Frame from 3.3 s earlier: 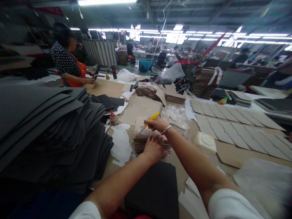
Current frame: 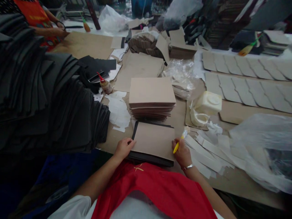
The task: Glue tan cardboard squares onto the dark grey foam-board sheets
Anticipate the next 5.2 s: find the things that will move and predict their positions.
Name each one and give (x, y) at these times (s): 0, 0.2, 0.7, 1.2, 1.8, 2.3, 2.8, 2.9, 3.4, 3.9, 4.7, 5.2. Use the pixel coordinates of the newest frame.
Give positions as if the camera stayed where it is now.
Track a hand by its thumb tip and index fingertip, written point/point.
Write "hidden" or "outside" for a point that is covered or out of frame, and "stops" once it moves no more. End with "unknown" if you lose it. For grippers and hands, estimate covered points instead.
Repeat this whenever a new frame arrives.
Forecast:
yellow-handled glue brush: (180, 142) (179, 141) (177, 140) (175, 139) (176, 139) (175, 138) (188, 136) (185, 134) (163, 127) (199, 161) (197, 160) (181, 130)
white paper strip: hidden hidden hidden hidden hidden hidden hidden hidden hidden (202, 158) (181, 155) (157, 133)
left hand: (135, 140)/(133, 145) (135, 140)/(133, 145) (136, 140)/(133, 146) (136, 139)/(133, 145) (135, 139)/(133, 143) (135, 140)/(132, 143) (140, 144)/(145, 141) (141, 145)/(146, 140) (146, 149)/(145, 140) (147, 149)/(145, 141) (179, 153)/(177, 153) (145, 126)/(144, 127)
right hand: (173, 142)/(174, 141) (172, 142)/(173, 140) (173, 142)/(172, 141) (172, 142)/(172, 140) (170, 142)/(171, 139) (171, 144)/(171, 140) (177, 137)/(182, 134) (178, 132)/(178, 129) (160, 124)/(160, 126) (192, 161)/(190, 153) (186, 161)/(189, 155) (171, 133)/(174, 130)

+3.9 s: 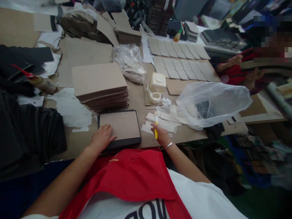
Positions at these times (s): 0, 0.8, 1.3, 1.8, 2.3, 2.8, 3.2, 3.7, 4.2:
yellow-handled glue brush: (156, 127) (151, 127) (138, 108) (136, 104) (139, 107) (130, 112) (131, 117) (154, 118) (123, 104)
white paper strip: (157, 125) (142, 128) (119, 117) (115, 114) (118, 113) (112, 115) (113, 118) (113, 115) (113, 115)
left hand: (115, 135)/(111, 129) (138, 127)/(138, 127) (105, 116)/(105, 117) (102, 114)/(102, 117) (107, 116)/(105, 109) (107, 122)/(100, 114) (111, 125)/(102, 118) (108, 127)/(107, 122) unknown
right hand: (152, 129)/(150, 125) (144, 131)/(146, 125) (130, 113)/(133, 110) (129, 109)/(131, 106) (131, 112)/(132, 108) (128, 118)/(125, 116) (131, 123)/(128, 121) (156, 123)/(152, 118) (110, 120)/(110, 110)

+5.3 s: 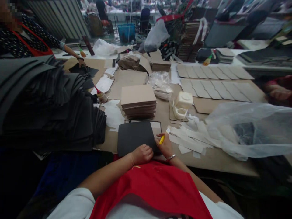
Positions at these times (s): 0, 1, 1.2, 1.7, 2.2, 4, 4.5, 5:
yellow-handled glue brush: (165, 136) (166, 132) (163, 132) (173, 90) (131, 82) (145, 81) (183, 86) (171, 108)
dark grey foam sheet: (136, 138) (145, 135) stops
left hand: (153, 153)/(152, 152) (132, 132)/(130, 129) (133, 134)/(132, 131) (142, 116)/(141, 105) (150, 109)/(147, 99) (145, 100)/(145, 98) (144, 100)/(144, 98) (134, 112)/(130, 108)
right hand: (155, 137)/(160, 134) (159, 134)/(162, 132) (157, 133)/(159, 131) (172, 88)/(167, 90) (130, 79)/(131, 82) (141, 77)/(139, 81) (180, 81)/(177, 84) (161, 110)/(165, 109)

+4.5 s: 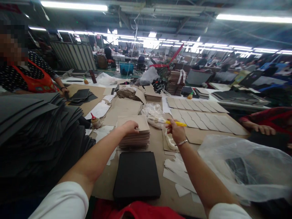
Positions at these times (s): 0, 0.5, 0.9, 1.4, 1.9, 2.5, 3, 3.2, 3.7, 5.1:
yellow-handled glue brush: (172, 123) (163, 143) (165, 165) (132, 158) (148, 155) (167, 178) (162, 172) (162, 175) (159, 170) (159, 165)
tan cardboard square: (133, 123) (133, 131) (128, 160) (116, 163) (116, 165) (122, 165) (136, 170) (137, 170) (136, 167) (135, 167)
left hand: (137, 131)/(137, 129) (127, 149)/(123, 143) (113, 171)/(112, 164) (106, 183)/(107, 175) (108, 186)/(105, 181) (113, 186)/(110, 183) (115, 175)/(116, 177) (119, 174)/(118, 177) (119, 171)/(117, 173) (118, 171)/(120, 163)
right hand: (168, 120)/(166, 121) (153, 144)/(157, 143) (159, 168)/(160, 164) (124, 164)/(126, 166) (146, 151)/(146, 155) (163, 185)/(159, 177) (157, 174)/(158, 171) (157, 176)/(157, 175) (153, 173)/(154, 172) (152, 172)/(156, 168)

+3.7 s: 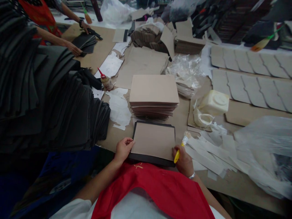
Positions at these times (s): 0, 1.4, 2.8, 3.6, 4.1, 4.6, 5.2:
yellow-handled glue brush: (181, 148) (182, 145) (198, 158) (197, 160) (179, 129) (177, 127) (177, 133)
white paper strip: hidden hidden (205, 162) (177, 157) (154, 130) (153, 129) (159, 130)
left hand: (134, 141)/(133, 142) (133, 141)/(135, 133) (147, 150)/(146, 142) (178, 155)/(175, 154) (142, 127)/(140, 131) (141, 125)/(139, 129) (153, 137)/(154, 126)
right hand: (173, 150)/(174, 149) (172, 150)/(177, 146) (194, 161)/(193, 157) (185, 163)/(189, 158) (170, 131)/(173, 128) (168, 128)/(172, 125) (170, 136)/(171, 132)

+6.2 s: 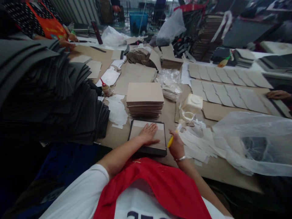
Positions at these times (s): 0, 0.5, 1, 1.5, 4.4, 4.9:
yellow-handled glue brush: (175, 134) (164, 129) (163, 128) (173, 132) (221, 102) (179, 94)
dark grey foam sheet: (21, 55) (21, 55) (21, 55) outside (148, 139) (147, 138)
left hand: (159, 139)/(157, 127) (142, 133)/(138, 122) (131, 134)/(129, 126) outside (138, 141)/(136, 135) (137, 142)/(137, 134)
right hand: (172, 139)/(169, 132) (160, 133)/(158, 129) (163, 136)/(159, 130) (160, 137)/(163, 129) (219, 101)/(216, 105) (178, 96)/(179, 95)

